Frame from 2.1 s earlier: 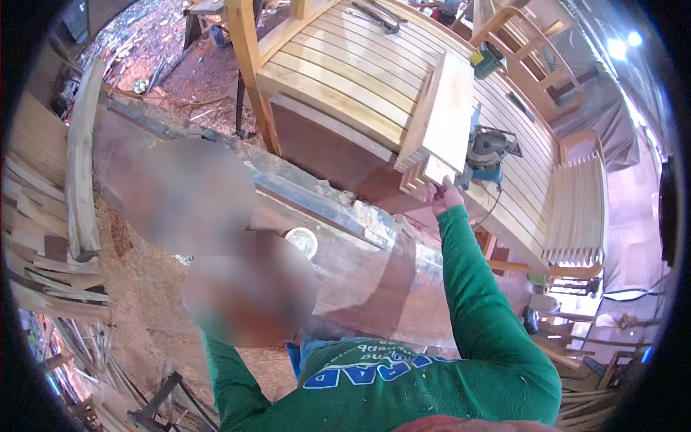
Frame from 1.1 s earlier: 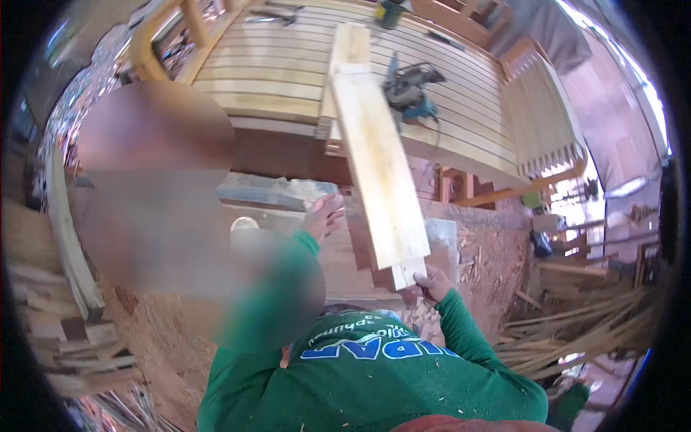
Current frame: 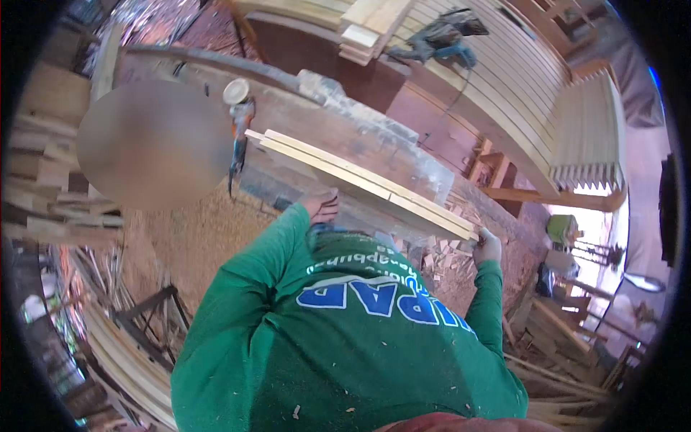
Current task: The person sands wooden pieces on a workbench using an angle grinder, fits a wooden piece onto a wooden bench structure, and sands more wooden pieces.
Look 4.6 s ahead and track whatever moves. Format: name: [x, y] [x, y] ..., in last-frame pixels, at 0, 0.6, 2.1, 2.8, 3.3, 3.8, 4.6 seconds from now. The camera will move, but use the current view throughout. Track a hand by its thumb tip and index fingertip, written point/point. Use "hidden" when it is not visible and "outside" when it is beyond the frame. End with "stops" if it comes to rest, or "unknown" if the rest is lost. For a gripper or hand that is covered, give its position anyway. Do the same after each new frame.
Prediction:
pale wooden board with tenon ends: [365, 186] [366, 189] [350, 182] [343, 174] [354, 182] [366, 188] [337, 174]
orange and black angle grinder: [240, 121] [241, 121] [404, 234] [299, 187] [319, 187] [428, 229] [354, 198]
left hand: [329, 188]/[334, 193] [242, 159]/[228, 153] [327, 259]/[337, 256] [256, 153]/[266, 142] stops
right hand: [474, 242]/[474, 236] [469, 238]/[479, 232] [388, 227]/[398, 223] [272, 190]/[303, 187] [295, 191]/[326, 194] [409, 230]/[427, 228] [330, 206]/[348, 196]

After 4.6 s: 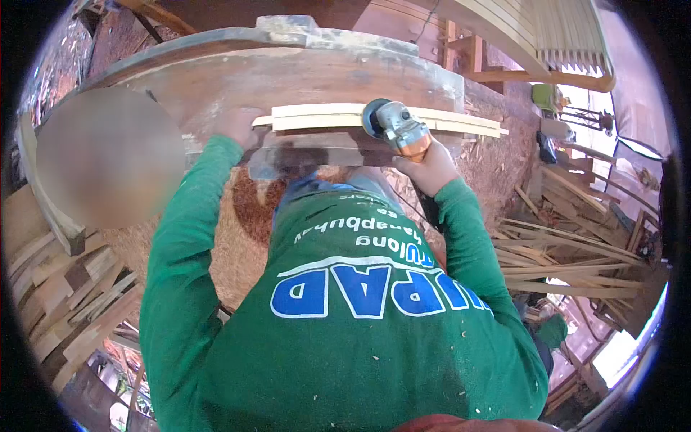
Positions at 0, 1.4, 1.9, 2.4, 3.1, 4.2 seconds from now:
pale wooden board with tenon ends: [373, 118] [388, 120] [405, 120] [387, 118] [373, 117] [402, 123]
orange and black angle grinder: [410, 140] [463, 147] [518, 157] [453, 134] [304, 129] [509, 149]
right hand: [398, 161]/[404, 140] [449, 161]/[455, 148] [507, 164]/[508, 160] [443, 149]/[445, 139] [299, 156]/[311, 131] [500, 156]/[503, 146]

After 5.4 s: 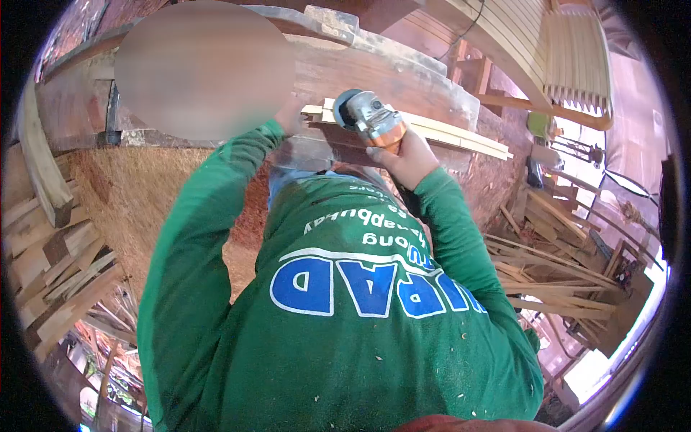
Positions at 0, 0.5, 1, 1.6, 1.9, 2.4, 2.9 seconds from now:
pale wooden board with tenon ends: [412, 126] [415, 128] [414, 129] [413, 133] [422, 129] [434, 134] [425, 125]
orange and black angle grinder: [383, 130] [401, 141] [481, 161] [519, 181] [499, 171] [499, 209] [467, 248]
left hand: [301, 118]/[300, 104] [303, 117]/[301, 106] [294, 117]/[300, 102] [296, 121]/[295, 106] [310, 122]/[308, 104] [315, 117]/[314, 87] [440, 149]/[450, 120]
right hand: [373, 152]/[379, 130] [391, 161]/[410, 143] [470, 172]/[479, 160] [511, 184]/[513, 177] [494, 181]/[499, 168] [492, 211]/[496, 204] [455, 249]/[465, 245]

